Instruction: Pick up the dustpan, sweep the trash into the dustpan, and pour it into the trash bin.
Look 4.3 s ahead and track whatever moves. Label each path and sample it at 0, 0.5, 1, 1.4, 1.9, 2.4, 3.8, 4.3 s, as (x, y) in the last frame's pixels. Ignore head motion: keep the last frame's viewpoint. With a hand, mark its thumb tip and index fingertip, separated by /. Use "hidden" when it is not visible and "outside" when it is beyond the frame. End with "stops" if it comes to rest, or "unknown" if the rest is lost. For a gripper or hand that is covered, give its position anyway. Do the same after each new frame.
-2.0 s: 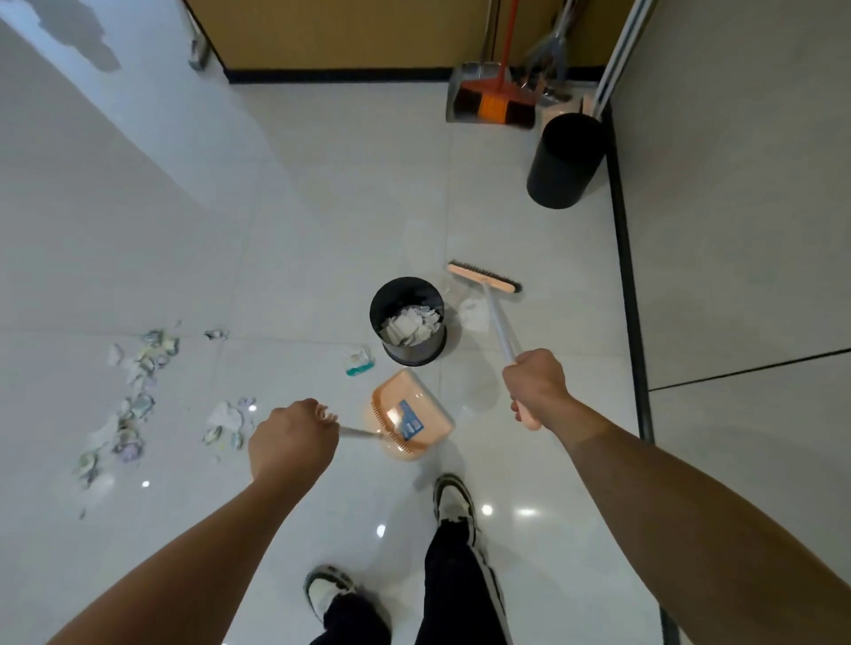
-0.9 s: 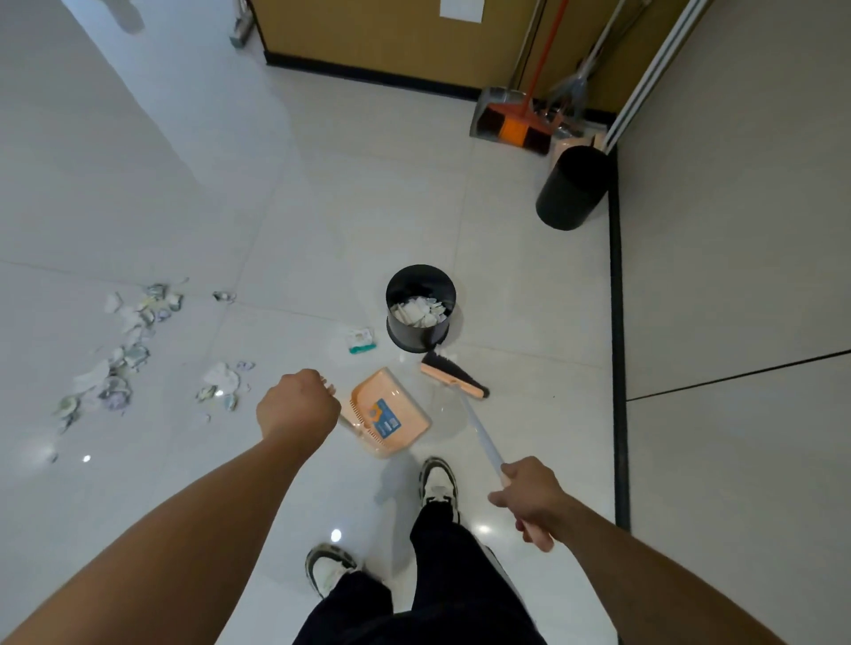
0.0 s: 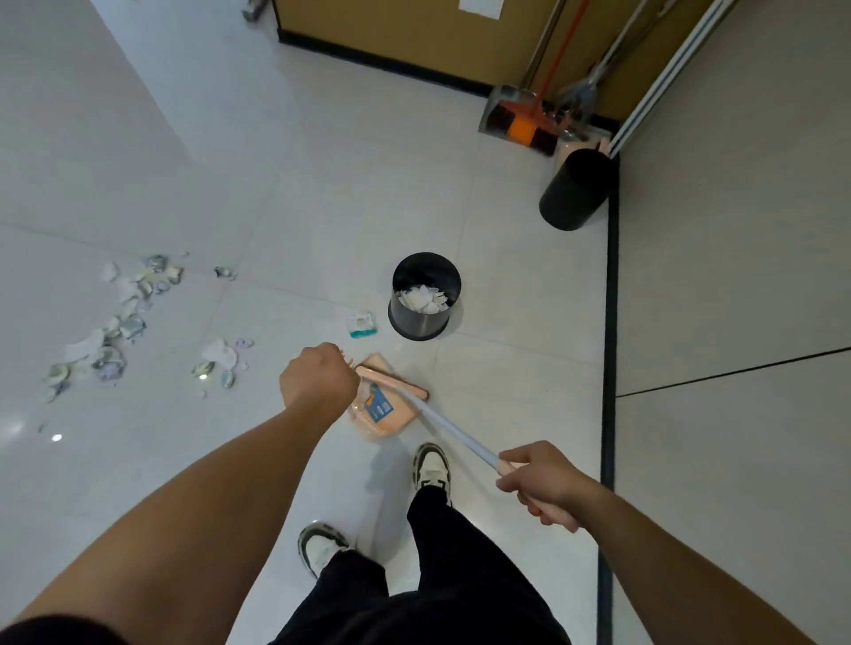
peach long-handled dustpan: (382, 403) (472, 363) (551, 333) (570, 354) (573, 373) (562, 391) (291, 425) (290, 327)
peach broom with pale shaft: (445, 424) (579, 312) (618, 320) (639, 299) (620, 328) (627, 319) (375, 335) (354, 226)
clear and teal plastic wrapper: (362, 324) (362, 324) (362, 324) (362, 324) (362, 324) (362, 324) (345, 332) (233, 251)
crumpled white tissue: (460, 347) (456, 355) (546, 326) (564, 353) (568, 370) (556, 391) (266, 428) (270, 322)
left hand: (336, 373)/(336, 369) (421, 340)/(417, 340) (512, 350)/(514, 362) (527, 367)/(524, 371) (533, 390)/(532, 392) (507, 405)/(504, 409) (203, 477)/(204, 490) (193, 369)/(194, 381)
right hand: (506, 486)/(499, 461) (596, 355)/(595, 355) (675, 344)/(653, 343) (692, 319)/(677, 316) (683, 346)/(657, 338) (673, 337)/(663, 335) (401, 364)/(400, 362) (371, 261)/(368, 256)

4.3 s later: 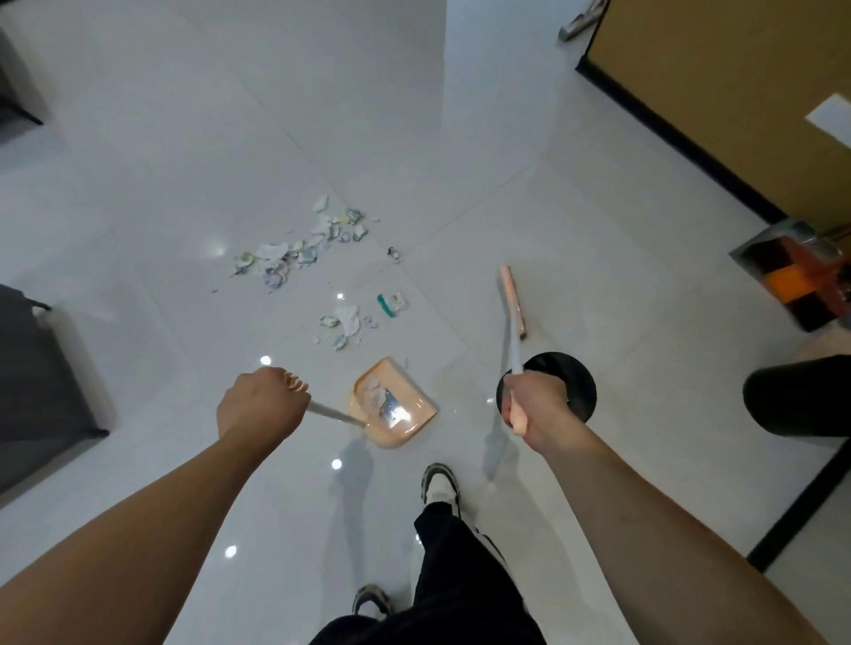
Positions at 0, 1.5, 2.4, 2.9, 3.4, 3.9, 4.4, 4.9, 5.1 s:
peach long-handled dustpan: (391, 403) (140, 366) (159, 281) (168, 241) (151, 253) (122, 272) (142, 279) (190, 278) (203, 304)
peach broom with pale shaft: (515, 346) (241, 309) (283, 183) (269, 139) (258, 130) (188, 158) (167, 170) (237, 181) (270, 201)
pile of crumpled paper scraps: (306, 247) (306, 247) (306, 247) (214, 162) (203, 183) (170, 205) (183, 204) (249, 237) (279, 257)
clear and teal plastic wrapper: (391, 303) (328, 283) (333, 264) stops
crumpled white tissue: (375, 395) (120, 360) (139, 281) (151, 242) (134, 252) (105, 274) (128, 288) (175, 287) (186, 313)
left hand: (292, 392)/(286, 405) (39, 354)/(29, 363) (49, 302)/(45, 316) (78, 277)/(79, 286) (74, 296)/(74, 308) (52, 312)/(50, 319) (86, 356)/(90, 363) (137, 356)/(146, 365) (140, 376)/(146, 389)
right hand: (506, 390)/(508, 384) (251, 332)/(255, 328) (289, 201)/(290, 198) (286, 157)/(288, 154) (272, 156)/(271, 150) (224, 159)/(222, 155) (202, 156)/(206, 160) (280, 143)/(273, 154) (317, 165)/(307, 175)

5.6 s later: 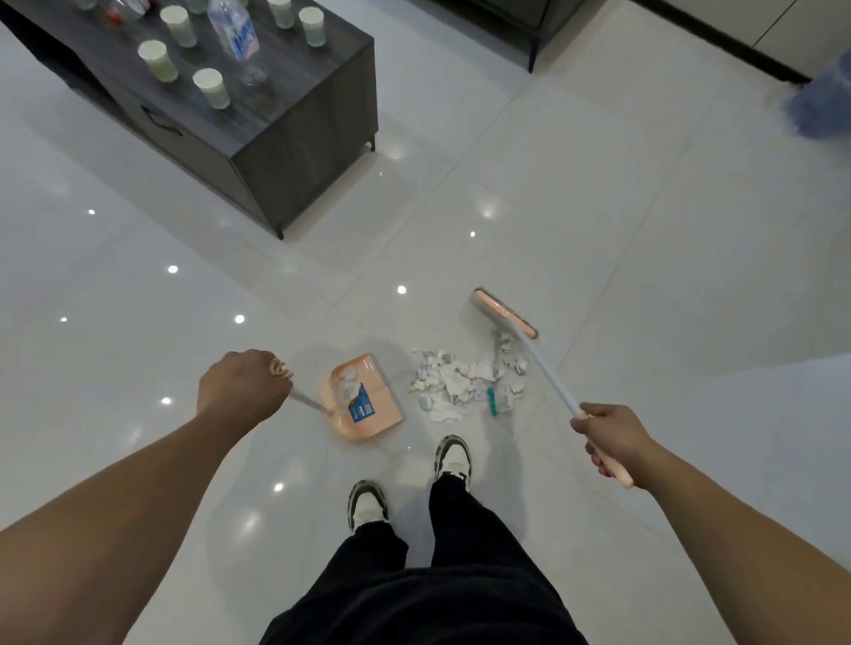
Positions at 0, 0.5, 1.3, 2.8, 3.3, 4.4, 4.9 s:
peach long-handled dustpan: (360, 399) (430, 355) (458, 373) (356, 360) (356, 357) (404, 343) (380, 342)
peach broom with pale shaft: (543, 364) (571, 395) (508, 389) (435, 303) (435, 358) (489, 343) (472, 403)
pile of crumpled paper scraps: (456, 379) (456, 379) (438, 375) (343, 391) (345, 377) (386, 361) (393, 366)
crumpled white tissue: (348, 387) (426, 340) hidden hidden hidden hidden hidden
left hand: (277, 379)/(266, 392) (384, 328)/(373, 332) (406, 327)/(398, 330) (265, 381)/(259, 400) (277, 343)/(271, 354) (341, 298)/(332, 305) (373, 299)/(368, 298)
right hand: (578, 425)/(578, 411) (572, 446)/(573, 445) (540, 438)/(533, 439) (494, 328)/(480, 322) (512, 382)/(508, 376) (536, 403)/(537, 386) (462, 466)/(482, 456)

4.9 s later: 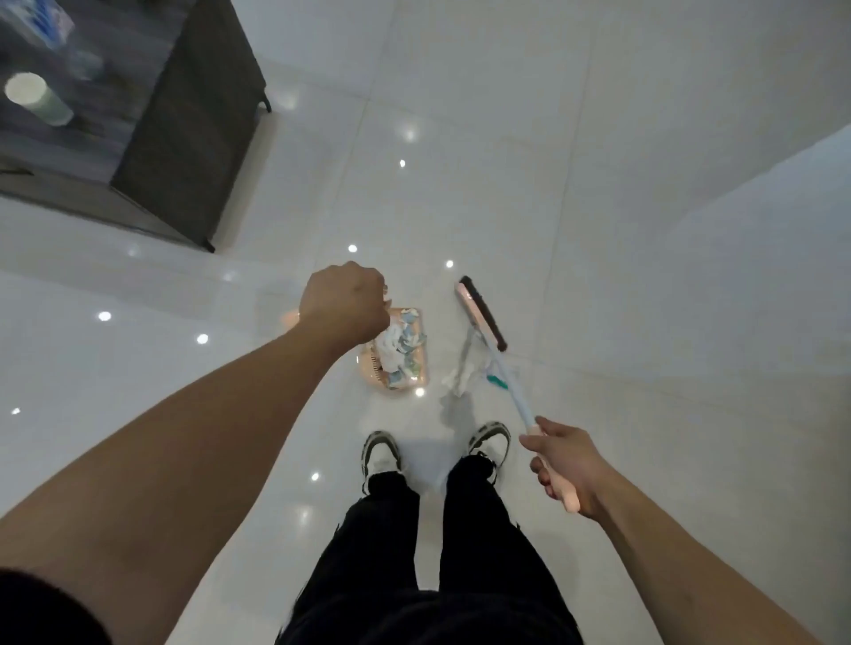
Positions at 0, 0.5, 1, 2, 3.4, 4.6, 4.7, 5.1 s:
peach long-handled dustpan: (392, 351) (408, 366) (428, 410) (344, 461) (330, 513) (268, 528) (267, 529) (234, 537)
peach broom with pale shaft: (507, 372) (505, 391) (519, 446) (457, 437) (455, 516) (353, 509) (357, 497) (363, 451)
pile of crumpled paper scraps: (396, 348) (410, 365) (429, 410) (343, 460) (330, 513) (270, 525) (268, 526) (233, 534)
clear and teal plastic wrapper: (499, 379) (499, 379) (458, 373) (378, 341) (348, 445) (268, 473) (272, 473) (277, 447)
left hand: (365, 307)/(361, 308) (342, 318)/(331, 322) (391, 359)/(379, 358) (211, 481)/(202, 497) (244, 475)/(234, 489) (167, 519)/(167, 527) (156, 524)/(154, 535) (98, 570)/(93, 585)
right hand: (523, 443)/(535, 420) (531, 480)/(540, 456) (547, 519)/(548, 501) (483, 507)/(480, 483) (457, 600)/(472, 563) (429, 577)/(430, 563) (425, 567)/(428, 547) (389, 522)/(401, 481)

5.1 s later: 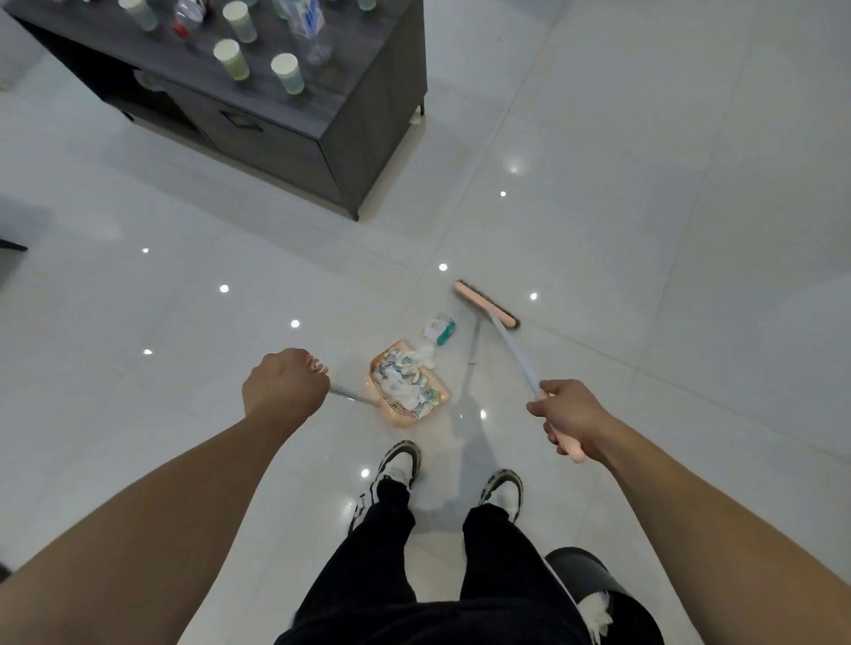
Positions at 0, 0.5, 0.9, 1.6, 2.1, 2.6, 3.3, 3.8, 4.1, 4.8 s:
peach long-handled dustpan: (406, 383) (387, 394) (389, 400) (361, 400) (400, 379) (550, 619) outside outside outside outside
peach broom with pale shaft: (512, 347) (458, 416) (483, 397) (406, 429) (478, 432) outside outside outside outside outside
pile of crumpled paper scraps: (406, 380) (397, 388) (396, 388) (380, 398) (425, 357) (574, 488) outside outside outside outside
clear and teal plastic wrapper: (440, 330) (420, 350) (403, 366) (415, 355) (423, 347) (600, 525) outside hidden hidden hidden
left hand: (313, 373)/(308, 384) (315, 366)/(310, 372) (305, 375)/(300, 384) (285, 364)/(281, 374) (347, 318)/(334, 324) (511, 476)/(487, 465) outside outside outside outside
right hand: (532, 407)/(539, 384) (529, 473)/(526, 451) (560, 467)/(558, 452) (452, 489)/(459, 461) (515, 535)/(528, 514) outside outside outside outside outside

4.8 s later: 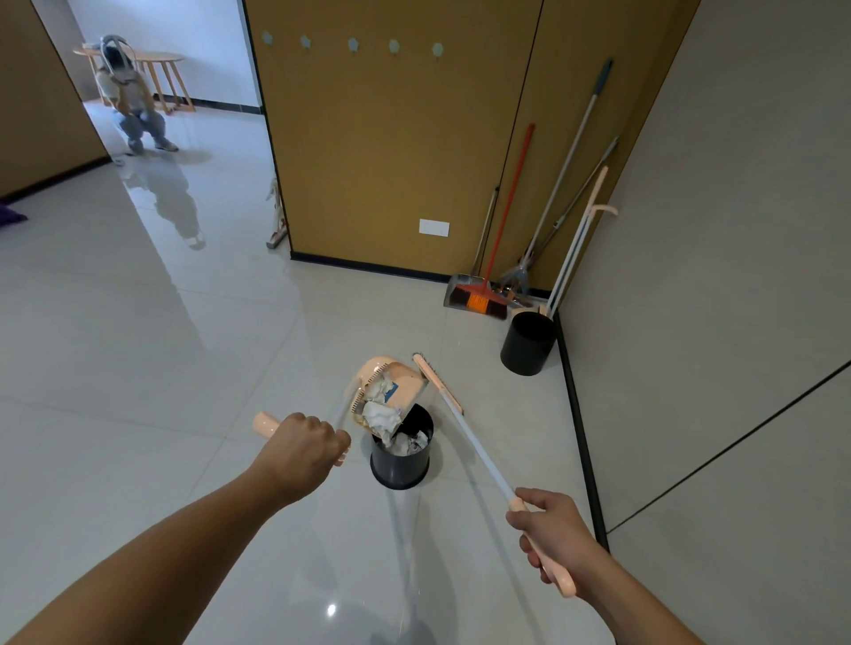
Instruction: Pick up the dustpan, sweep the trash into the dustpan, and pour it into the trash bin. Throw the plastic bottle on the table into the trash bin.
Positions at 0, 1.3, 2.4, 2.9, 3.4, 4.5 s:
peach long-handled dustpan: (387, 394) (407, 370) (303, 627) outside outside outside
peach broom with pale shaft: (472, 438) (489, 426) (348, 500) outside outside (769, 625)
pile of crumpled paper scraps: (386, 416) (415, 438) stops
left hand: (312, 450)/(318, 454) (308, 442)/(317, 440) (210, 589)/(191, 593) outside/(189, 644) (292, 602)/(272, 580) (695, 570)/(731, 519)
right hand: (513, 520)/(516, 490) (526, 507)/(528, 480) (357, 471)/(372, 502) (178, 540)/(197, 632) (233, 550)/(238, 604) (778, 546)/(771, 552)

